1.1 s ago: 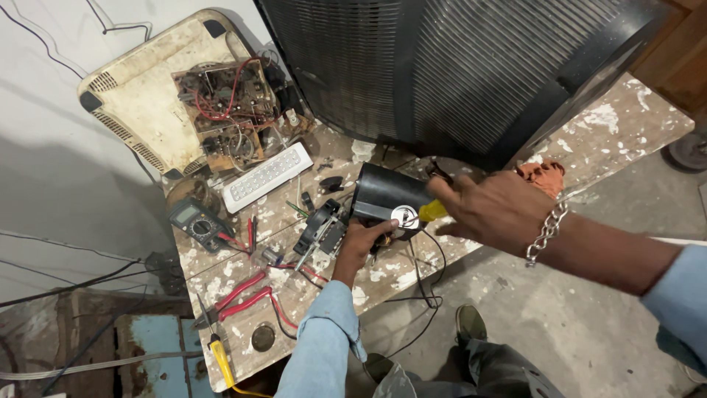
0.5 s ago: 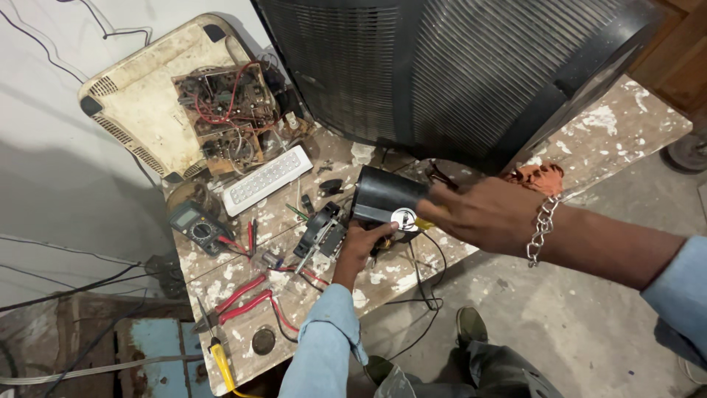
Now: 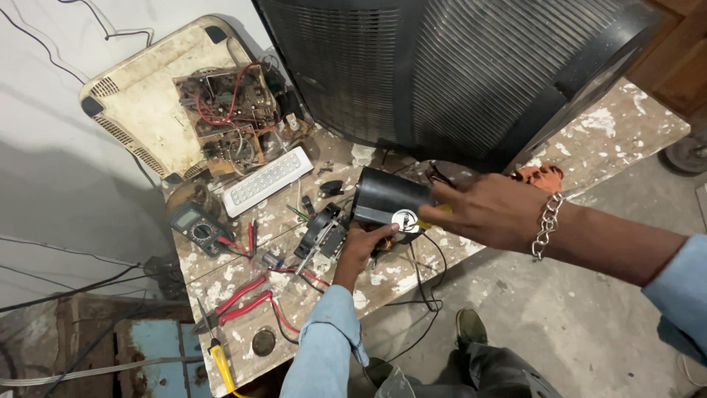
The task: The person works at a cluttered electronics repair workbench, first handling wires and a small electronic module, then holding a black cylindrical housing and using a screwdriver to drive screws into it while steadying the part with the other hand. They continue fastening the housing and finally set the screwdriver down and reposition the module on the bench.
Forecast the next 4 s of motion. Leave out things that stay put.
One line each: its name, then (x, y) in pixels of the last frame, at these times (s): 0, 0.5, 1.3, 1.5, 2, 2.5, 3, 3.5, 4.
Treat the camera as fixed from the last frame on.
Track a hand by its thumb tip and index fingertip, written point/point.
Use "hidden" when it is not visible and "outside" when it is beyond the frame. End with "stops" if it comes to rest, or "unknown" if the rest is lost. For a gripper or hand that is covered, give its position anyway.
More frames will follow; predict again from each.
yellow-handled screwdriver: (426, 220) (427, 219) (429, 218) (436, 208) (425, 221) (438, 214) (424, 218) (436, 218) (427, 220)
right hand: (438, 229)/(429, 207) (442, 223)/(439, 199) (452, 221)/(453, 203) (443, 216)/(462, 188) (459, 221)/(440, 213) (453, 221)/(465, 202) (450, 216)/(435, 205) (460, 225)/(461, 207) (453, 217)/(434, 202)

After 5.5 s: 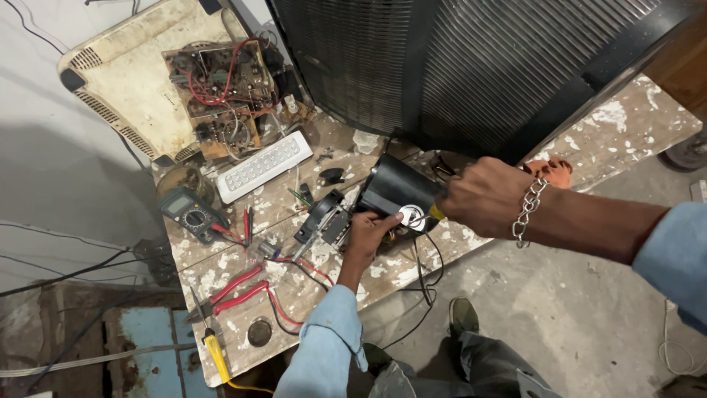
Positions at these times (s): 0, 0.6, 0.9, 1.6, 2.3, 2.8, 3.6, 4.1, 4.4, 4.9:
yellow-handled screwdriver: (436, 211) (444, 197) (416, 157) (393, 176) (327, 126) (286, 118) (300, 124) (291, 143) (289, 181) (312, 269)
black cylindrical housing: (399, 195) (396, 196) (400, 200) (401, 209) (407, 199) stops
left hand: (399, 218)/(399, 218) (397, 219)/(397, 220) (403, 220)/(396, 227) (392, 206)/(387, 202) (331, 191)/(357, 181) (325, 201)/(334, 195) (340, 202)/(342, 199) (339, 207)/(354, 213) (338, 225)/(343, 226) (294, 269)/(298, 266)
right hand: (457, 210)/(466, 205) (449, 204)/(473, 188) (434, 163)/(440, 158) (400, 199)/(402, 177) (329, 145)/(326, 149) (284, 121)/(275, 130) (293, 105)/(289, 118) (285, 129)/(285, 140) (273, 170)/(275, 176) (320, 276)/(313, 264)

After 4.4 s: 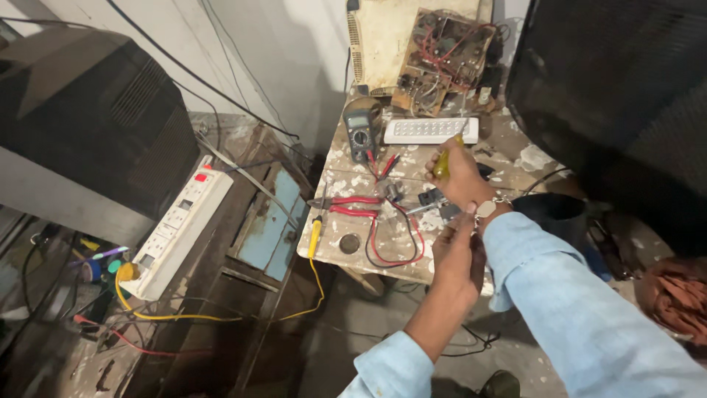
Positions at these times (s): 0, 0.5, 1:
yellow-handled screwdriver: (446, 158) (412, 240) (391, 258)
left hand: (470, 209)/(473, 215) (399, 231)/(403, 231) (393, 239)/(387, 244)
right hand: (441, 142)/(439, 148) (415, 250)/(415, 238) (436, 262)/(437, 251)

